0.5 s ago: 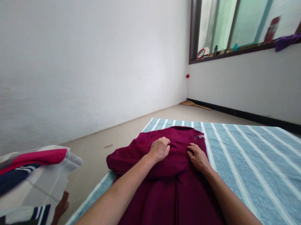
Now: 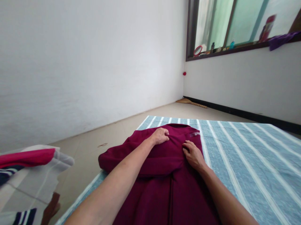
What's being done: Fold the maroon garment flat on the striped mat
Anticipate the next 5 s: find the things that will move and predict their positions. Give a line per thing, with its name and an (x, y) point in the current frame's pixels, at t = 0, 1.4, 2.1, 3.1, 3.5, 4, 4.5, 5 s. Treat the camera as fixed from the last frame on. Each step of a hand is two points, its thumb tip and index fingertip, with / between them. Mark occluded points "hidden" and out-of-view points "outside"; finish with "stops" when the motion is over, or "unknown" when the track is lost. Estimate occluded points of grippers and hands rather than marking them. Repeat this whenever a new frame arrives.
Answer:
maroon jacket: (163, 173) (159, 179) (158, 181) (157, 181) (158, 181) (159, 179) stops
left hand: (167, 139)/(168, 139) (100, 159)/(97, 167) (97, 155)/(97, 150) (125, 145)/(121, 137) (165, 191)/(170, 185) (177, 180)/(173, 179) (182, 182)/(175, 166) (185, 185)/(187, 177)
right hand: (184, 148)/(180, 145) (175, 157)/(180, 146) (175, 156)/(180, 146) (175, 155)/(180, 145) (176, 154)/(180, 144) stops

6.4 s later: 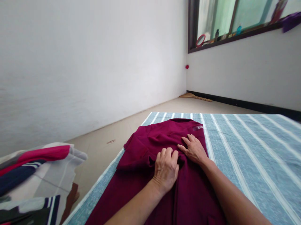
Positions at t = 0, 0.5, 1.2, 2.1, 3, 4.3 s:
left hand: (175, 163)/(177, 157) (169, 154)/(172, 156) (169, 156)/(171, 156) (172, 157)/(174, 161) (168, 148)/(171, 153) (177, 153)/(174, 155)
right hand: (179, 145)/(182, 138) (177, 145)/(182, 138) (179, 160)/(179, 141) (179, 161)/(179, 140) unknown

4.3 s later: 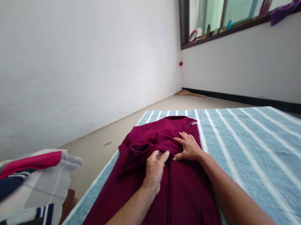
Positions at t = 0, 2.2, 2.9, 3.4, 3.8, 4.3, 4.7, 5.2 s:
left hand: (170, 152)/(168, 154) (85, 172)/(77, 172) (162, 164)/(162, 167) (168, 155)/(170, 158) (171, 157)/(175, 159) (171, 157)/(173, 161) (172, 154)/(169, 160) (174, 157)/(171, 159)

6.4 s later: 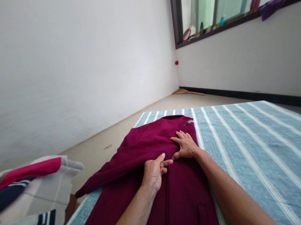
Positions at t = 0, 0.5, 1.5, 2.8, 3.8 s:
left hand: (166, 154)/(165, 158) (170, 156)/(169, 163) (169, 157)/(163, 164) (177, 156)/(176, 147) (186, 165)/(176, 147)

